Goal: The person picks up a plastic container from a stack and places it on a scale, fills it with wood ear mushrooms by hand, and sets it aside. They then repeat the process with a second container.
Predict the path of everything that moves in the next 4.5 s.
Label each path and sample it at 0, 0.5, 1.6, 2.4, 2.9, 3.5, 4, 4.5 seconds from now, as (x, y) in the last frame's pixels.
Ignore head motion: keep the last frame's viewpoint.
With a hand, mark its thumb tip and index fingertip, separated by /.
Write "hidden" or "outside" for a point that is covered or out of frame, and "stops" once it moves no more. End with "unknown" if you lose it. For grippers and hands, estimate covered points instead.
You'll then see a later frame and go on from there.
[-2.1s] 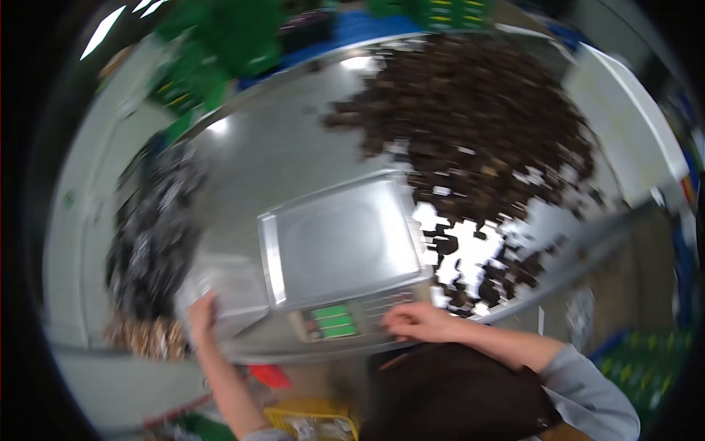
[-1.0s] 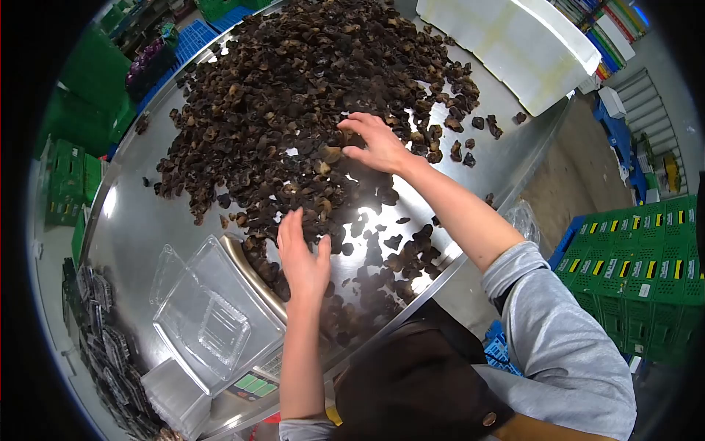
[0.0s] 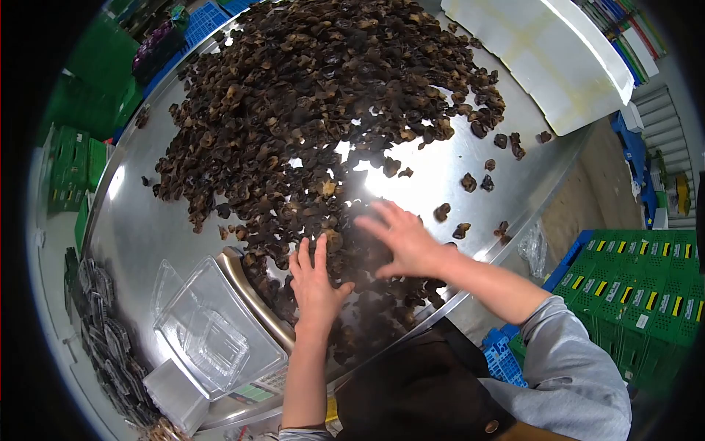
clear plastic clamshell container: (207, 335) (207, 335) (207, 335) (207, 335) (217, 350) (227, 346) (217, 355) (192, 368)
handful of wood ear mushrooms: (357, 262) (314, 273) (220, 343) (220, 343) (220, 343) (223, 347) (217, 352) (191, 366)
left hand: (350, 289)/(322, 236) (312, 298)/(288, 263) (198, 400)/(171, 378) (192, 398)/(192, 387) (202, 394)/(219, 380) (224, 384)/(222, 380) (183, 403)/(185, 395) (183, 384)/(186, 381)
right hand: (381, 265)/(362, 215) (323, 287)/(293, 262) (245, 348)/(228, 341) (222, 292)/(219, 270) (213, 339)/(203, 315) (255, 350)/(248, 334) (251, 330)/(250, 306) (238, 361)/(236, 350)

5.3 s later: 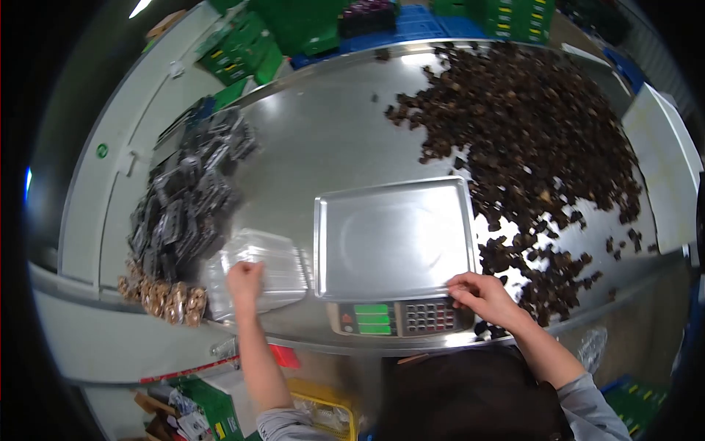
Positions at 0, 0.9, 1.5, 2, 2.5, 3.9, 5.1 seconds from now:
clear plastic clamshell container: (262, 271) (261, 266) (403, 228) stops
left hand: (259, 264)/(250, 270) (226, 260)/(229, 262) (430, 288)/(432, 277) (513, 301)/(517, 283) (504, 310)/(507, 293) (513, 327)/(521, 313) (536, 260)/(537, 249)
right hand: (454, 293)/(449, 287) (492, 320)/(486, 314) (543, 273)/(548, 270) (542, 274)/(546, 271) (537, 293)/(536, 286) (520, 299)/(522, 296) (617, 176)/(614, 178)

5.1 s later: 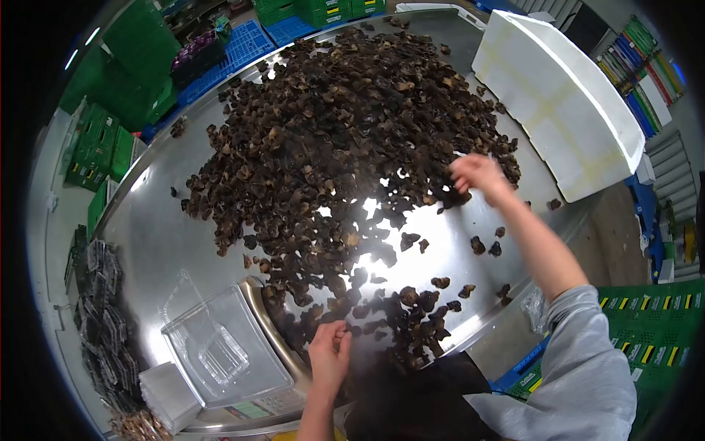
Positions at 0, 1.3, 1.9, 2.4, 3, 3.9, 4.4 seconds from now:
left hand: (347, 335)/(343, 324) (322, 255)/(305, 213) (333, 366)/(336, 355) (287, 262)/(281, 251) (323, 333)/(320, 325) (337, 314)/(331, 307) (345, 320)/(340, 316)
right hand: (458, 162)/(455, 166) (358, 250)/(322, 220) (402, 320)/(393, 312) (322, 218)/(309, 194) (352, 300)/(343, 295) (534, 246)/(531, 232) (353, 298)/(353, 294)

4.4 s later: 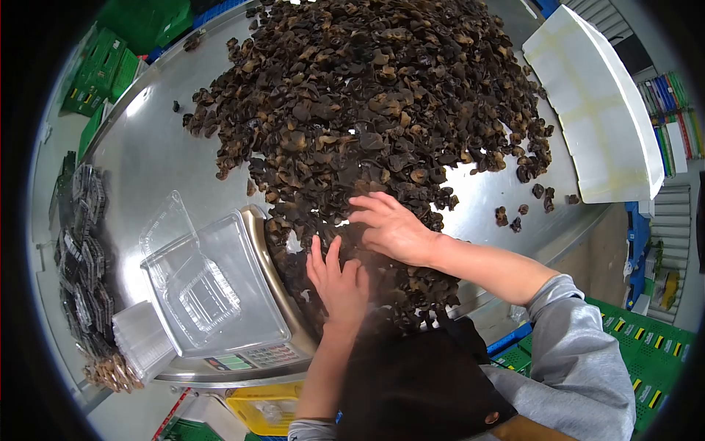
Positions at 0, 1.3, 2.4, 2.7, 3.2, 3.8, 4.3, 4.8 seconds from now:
left hand: (359, 270)/(356, 264) (340, 201)/(326, 179) (351, 331)/(357, 314) (351, 317)/(359, 297) (384, 233)/(381, 210) (385, 278)/(379, 259) (380, 234)/(379, 217) (443, 144)/(435, 105)
right hand: (374, 246)/(375, 242) (581, 261)/(586, 241) (427, 313)/(401, 296) (443, 117)/(420, 101) (410, 52)/(410, 43) (467, 271)/(457, 250) (511, 107)/(512, 94) (472, 68)/(476, 58)

